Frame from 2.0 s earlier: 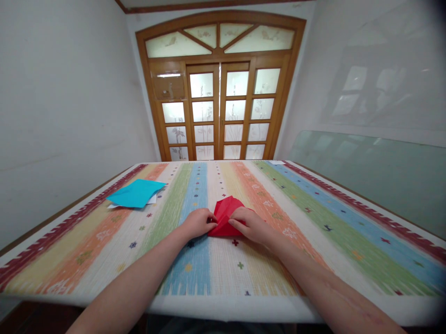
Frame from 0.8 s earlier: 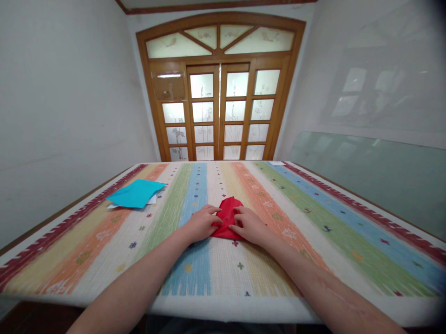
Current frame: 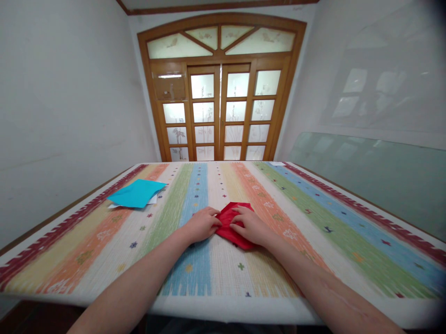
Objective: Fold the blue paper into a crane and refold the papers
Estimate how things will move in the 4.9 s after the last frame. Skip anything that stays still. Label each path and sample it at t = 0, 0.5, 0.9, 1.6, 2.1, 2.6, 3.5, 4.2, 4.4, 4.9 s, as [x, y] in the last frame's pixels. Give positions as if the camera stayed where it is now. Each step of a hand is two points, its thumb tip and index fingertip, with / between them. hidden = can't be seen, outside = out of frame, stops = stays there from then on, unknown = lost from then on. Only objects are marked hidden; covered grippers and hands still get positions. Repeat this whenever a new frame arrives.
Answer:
red folded paper: [233, 225] [235, 240] [234, 241] [231, 246] [233, 245] [232, 246] [236, 240] [241, 231] stops
left hand: [220, 227]/[223, 229] [215, 222]/[219, 224] [213, 220]/[218, 220] [212, 217]/[216, 216] [215, 222]/[221, 222] [217, 223]/[225, 225] [217, 225]/[220, 223] [223, 233]/[226, 234] [226, 234]/[234, 233] [226, 235]/[234, 234]
right hand: [232, 225]/[232, 229] [235, 224]/[228, 212] [239, 222]/[234, 218] [233, 234]/[225, 236] [233, 236]/[227, 238] [233, 236]/[228, 236] [239, 227]/[233, 225] [243, 222]/[237, 223] [242, 222]/[235, 224] [242, 221]/[238, 217]

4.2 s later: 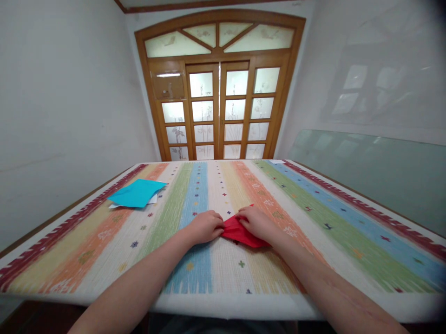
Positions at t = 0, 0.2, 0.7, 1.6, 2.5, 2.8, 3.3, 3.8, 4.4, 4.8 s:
red folded paper: [242, 230] [243, 232] [244, 232] [245, 229] [242, 225] [237, 225] [239, 222] [235, 222] stops
left hand: [223, 232]/[226, 233] [226, 233]/[235, 232] [226, 234]/[234, 232] [224, 233]/[232, 235] [226, 230]/[235, 224] [227, 231]/[231, 235] [227, 231]/[231, 234] [220, 226]/[221, 230] stops
right hand: [243, 220]/[237, 222] [242, 221]/[235, 223] [242, 220]/[238, 216] [246, 210]/[241, 205] [244, 210]/[239, 211] [238, 226]/[234, 227] [235, 232]/[230, 230] [236, 228]/[232, 230] [236, 225]/[230, 226] [234, 225]/[227, 222]

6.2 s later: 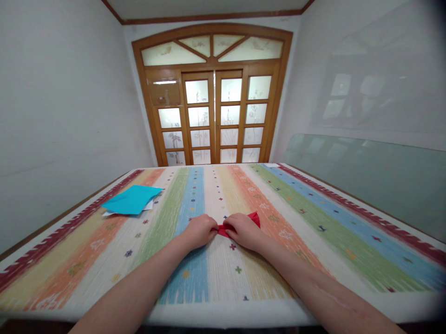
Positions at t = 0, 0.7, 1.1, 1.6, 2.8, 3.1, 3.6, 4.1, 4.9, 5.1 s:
red folded paper: [230, 227] [231, 229] [227, 230] [226, 230] [232, 223] [228, 220] [227, 223] [227, 221] [228, 215] [228, 212]
left hand: [216, 231]/[217, 233] [216, 230]/[219, 229] [216, 232]/[218, 233] [217, 231]/[218, 232] [217, 224]/[220, 220] [220, 221]/[225, 220] [225, 230]/[232, 226] [222, 225]/[227, 221] [212, 216]/[217, 215] [210, 214]/[214, 213]
right hand: [228, 230]/[226, 230] [228, 230]/[225, 231] [228, 234]/[227, 236] [228, 234]/[232, 240] [228, 225]/[228, 226] [230, 221]/[224, 218] [228, 223]/[223, 226] [230, 219]/[228, 220] [238, 215]/[235, 218] [240, 214]/[238, 215]

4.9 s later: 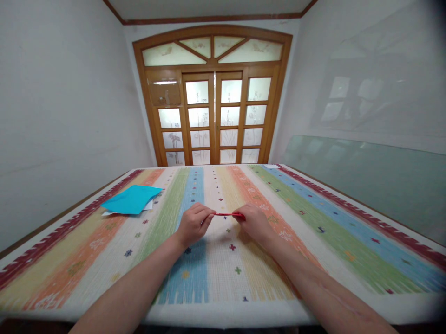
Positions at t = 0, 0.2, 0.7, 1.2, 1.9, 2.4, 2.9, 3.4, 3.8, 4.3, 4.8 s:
red folded paper: [228, 215] [228, 213] [228, 200] [227, 200] [228, 203] [229, 206] [230, 211] [229, 217] [227, 222] [228, 230] [227, 233]
left hand: [213, 216]/[217, 215] [210, 215]/[215, 213] [198, 201]/[202, 208] [196, 199]/[201, 206] [198, 202]/[198, 210] [199, 208]/[199, 213] [202, 212]/[201, 217] [208, 223]/[212, 225] [213, 228]/[216, 229] [216, 229]/[220, 230] [215, 231]/[221, 233]
right hand: [238, 216]/[235, 218] [241, 215]/[238, 216] [243, 205]/[241, 202] [245, 202]/[245, 197] [248, 204]/[246, 195] [250, 207]/[244, 197] [250, 212]/[241, 203] [248, 215]/[239, 209] [234, 221]/[230, 222] [233, 225]/[229, 228] [233, 229]/[226, 233]

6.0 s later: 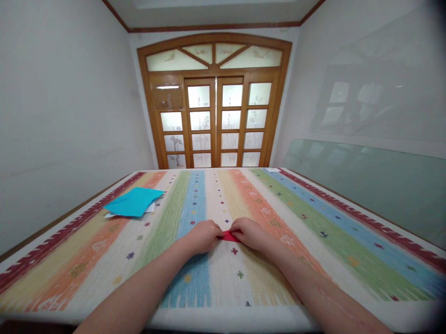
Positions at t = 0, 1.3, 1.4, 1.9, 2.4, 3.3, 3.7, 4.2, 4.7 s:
red folded paper: [231, 236] [239, 235] [239, 235] [240, 235] [240, 235] [240, 233] [239, 235] [237, 235] [235, 235]

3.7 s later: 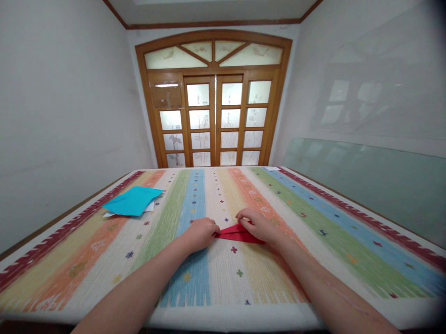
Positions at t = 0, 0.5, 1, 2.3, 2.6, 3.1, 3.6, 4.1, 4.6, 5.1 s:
red folded paper: [238, 233] [236, 233] [234, 233] [231, 234] [230, 233] [230, 232] [228, 230] [227, 218] [227, 228] [227, 229]
left hand: [215, 234]/[219, 237] [215, 234]/[219, 236] [215, 234]/[219, 236] [216, 232]/[219, 233] [216, 232]/[216, 234] [215, 230]/[216, 232] [216, 230]/[219, 229] [216, 223]/[222, 221] [221, 232]/[221, 233] [218, 233]/[220, 235]
right hand: [244, 220]/[238, 223] [238, 222]/[236, 226] [238, 226]/[236, 229] [234, 231]/[233, 232] [234, 232]/[232, 231] [234, 231]/[231, 231] [234, 230]/[231, 227] [237, 221]/[234, 222] [234, 230]/[235, 232] [233, 233]/[233, 234]

